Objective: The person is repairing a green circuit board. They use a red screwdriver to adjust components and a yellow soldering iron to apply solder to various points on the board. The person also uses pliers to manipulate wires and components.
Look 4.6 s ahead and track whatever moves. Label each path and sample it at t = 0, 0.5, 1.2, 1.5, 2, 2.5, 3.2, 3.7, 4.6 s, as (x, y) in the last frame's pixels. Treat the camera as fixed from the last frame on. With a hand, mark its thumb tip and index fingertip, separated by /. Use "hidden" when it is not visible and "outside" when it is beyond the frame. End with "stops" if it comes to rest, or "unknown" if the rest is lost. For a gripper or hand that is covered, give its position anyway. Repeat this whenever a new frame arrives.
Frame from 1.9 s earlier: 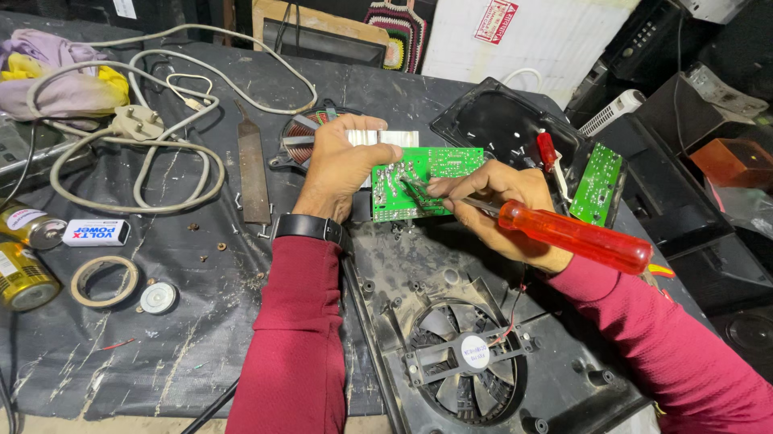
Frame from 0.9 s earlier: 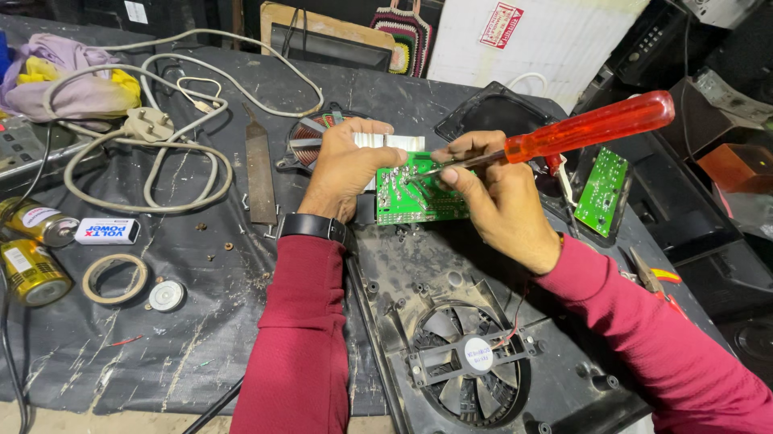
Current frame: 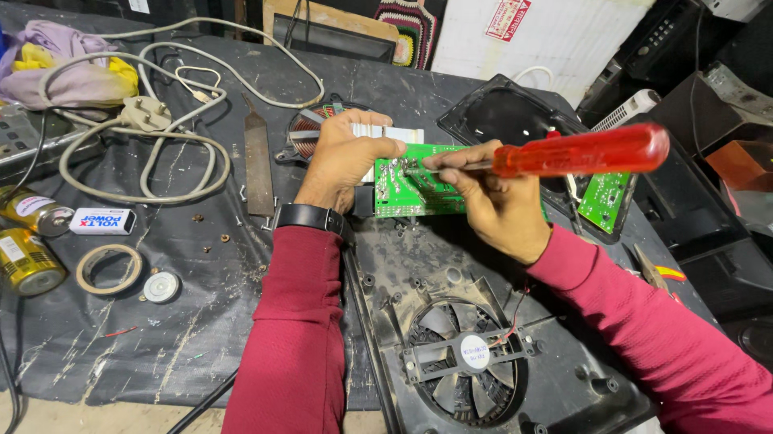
large red-handled screwdriver: (522, 159) (519, 158) (531, 153) (538, 151) (527, 172) (526, 164) (530, 185) (505, 226) (510, 199)
right hand: (451, 169)/(449, 161) (441, 169)/(452, 148) (434, 161)/(446, 165) (463, 156)/(469, 162) (452, 174)/(464, 167) (449, 172)/(456, 165) (453, 182)/(462, 176) (447, 195)/(462, 196) (430, 189)/(462, 184)

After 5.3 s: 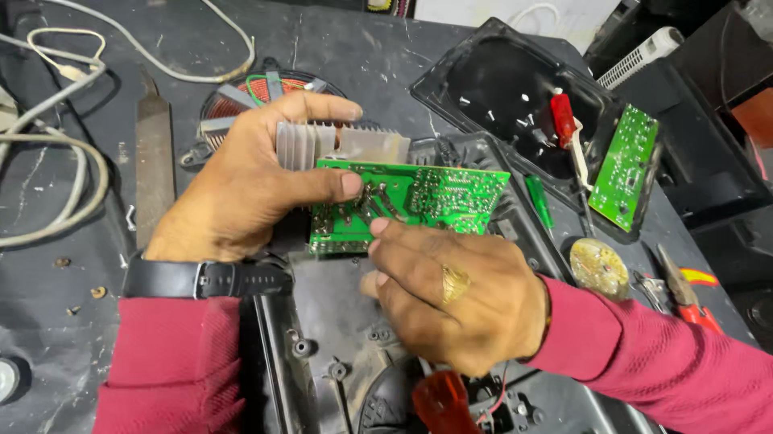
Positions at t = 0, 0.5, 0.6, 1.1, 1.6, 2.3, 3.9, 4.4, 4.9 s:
green circuit board with heatsink: (402, 198) (391, 207) (379, 211) (388, 199) (399, 206) (396, 197) stops
large red-handled screwdriver: (440, 395) (442, 392) (444, 392) (480, 348) (509, 306) (493, 326) hidden (448, 289) (470, 278)
left hand: (362, 190)/(366, 122) (352, 195)/(356, 129) (350, 192)/(350, 127) (345, 177)/(336, 120) (362, 169)/(350, 147) (363, 169)/(344, 115) (362, 167)/(326, 95) (361, 167)/(327, 104) (359, 167)/(327, 95)
right hand: (392, 290)/(402, 283) (465, 372)/(466, 316) (495, 408)/(493, 335) outside/(519, 399) (542, 378)/(546, 303) (474, 355)/(534, 305) unknown

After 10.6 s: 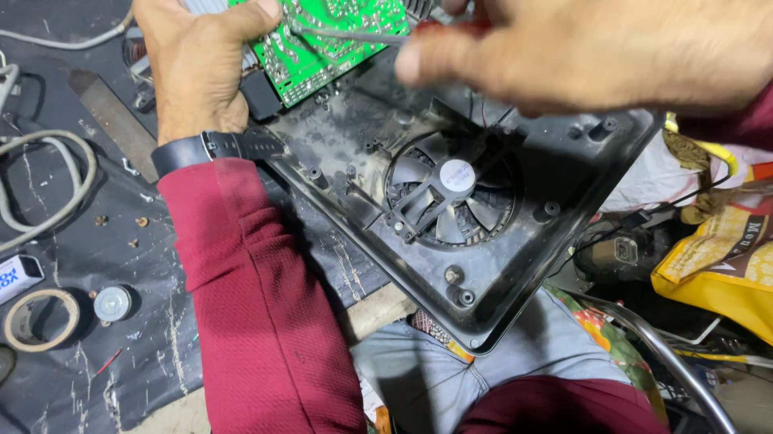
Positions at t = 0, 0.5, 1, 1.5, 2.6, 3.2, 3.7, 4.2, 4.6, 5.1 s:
green circuit board with heatsink: (326, 36) (324, 31) (335, 32) (304, 17) (312, 32) (319, 30) (311, 32) (315, 41) (308, 29) (313, 21)
large red-handled screwdriver: (420, 36) (422, 42) (442, 52) outside (567, 12) stops
left hand: (271, 7)/outside (274, 9)/outside (286, 7)/outside (263, 8)/outside (281, 11)/outside outside (296, 61)/outside (295, 67)/outside (293, 57)/outside (292, 54)/outside
right hand: (383, 65)/(444, 60) (442, 69)/(485, 61) (474, 132)/(415, 50) outside (322, 45)/outside (331, 41)/outside (329, 42)/outside (325, 41)/outside (324, 33)/outside (336, 31)/outside

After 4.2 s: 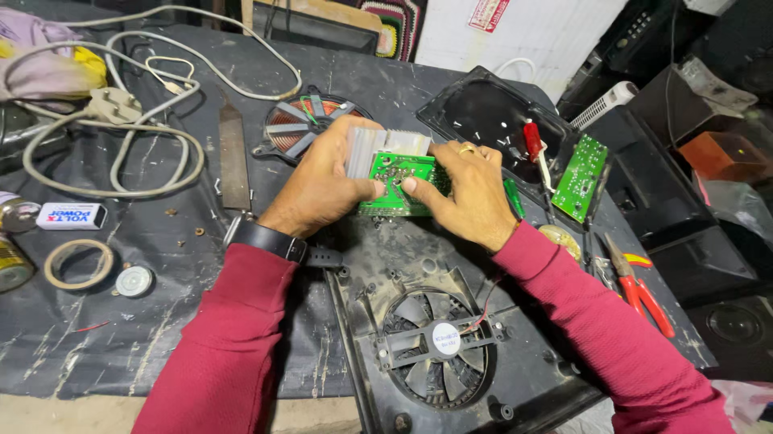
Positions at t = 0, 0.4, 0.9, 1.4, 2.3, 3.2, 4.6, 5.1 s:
green circuit board with heatsink: (402, 180) (402, 171) (409, 169) (407, 172) (405, 169) (404, 167) (423, 167) (418, 164)
yellow soldering iron: (654, 386) (654, 386) (654, 386) (654, 386) (654, 386) (654, 386) (654, 386) outside
left hand: (379, 188)/(382, 134) (382, 182)/(388, 137) (382, 181)/(386, 132) (382, 178)/(383, 127) (384, 177)/(383, 126) (395, 174)/(387, 128) (397, 174)/(392, 126) (393, 168)/(386, 121)
right hand: (409, 185)/(429, 154) (411, 179)/(432, 151) (420, 182)/(433, 141) (425, 150)/(425, 151) (423, 151)/(425, 148) (423, 150)/(424, 148) (703, 414)/(645, 417) outside

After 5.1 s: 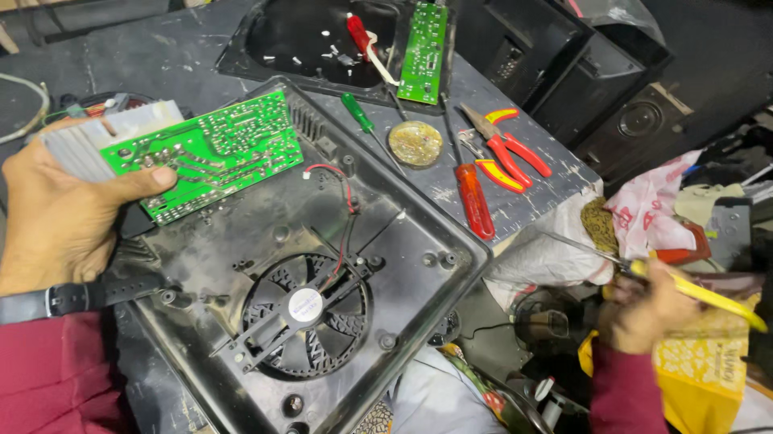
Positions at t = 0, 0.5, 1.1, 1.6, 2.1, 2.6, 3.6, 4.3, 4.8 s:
yellow soldering iron: (664, 278) (559, 101) (465, 27) (297, 68) (295, 69) (299, 69) (293, 65) (291, 65) (287, 71)
left hand: (166, 174)/(122, 124) (172, 170)/(124, 115) (175, 173)/(138, 130) (178, 181)/(145, 141) (180, 179)/(144, 140) (183, 178)/(146, 139) (176, 179)/(138, 140) stops
right hand: (658, 266)/(661, 269) (532, 92)/(532, 109) (469, 10)/(450, 30) (276, 57)/(274, 77) (272, 53)/(271, 78) (280, 48)/(281, 81) (278, 55)/(274, 76) (275, 53)/(271, 75) (269, 64)/(264, 79)

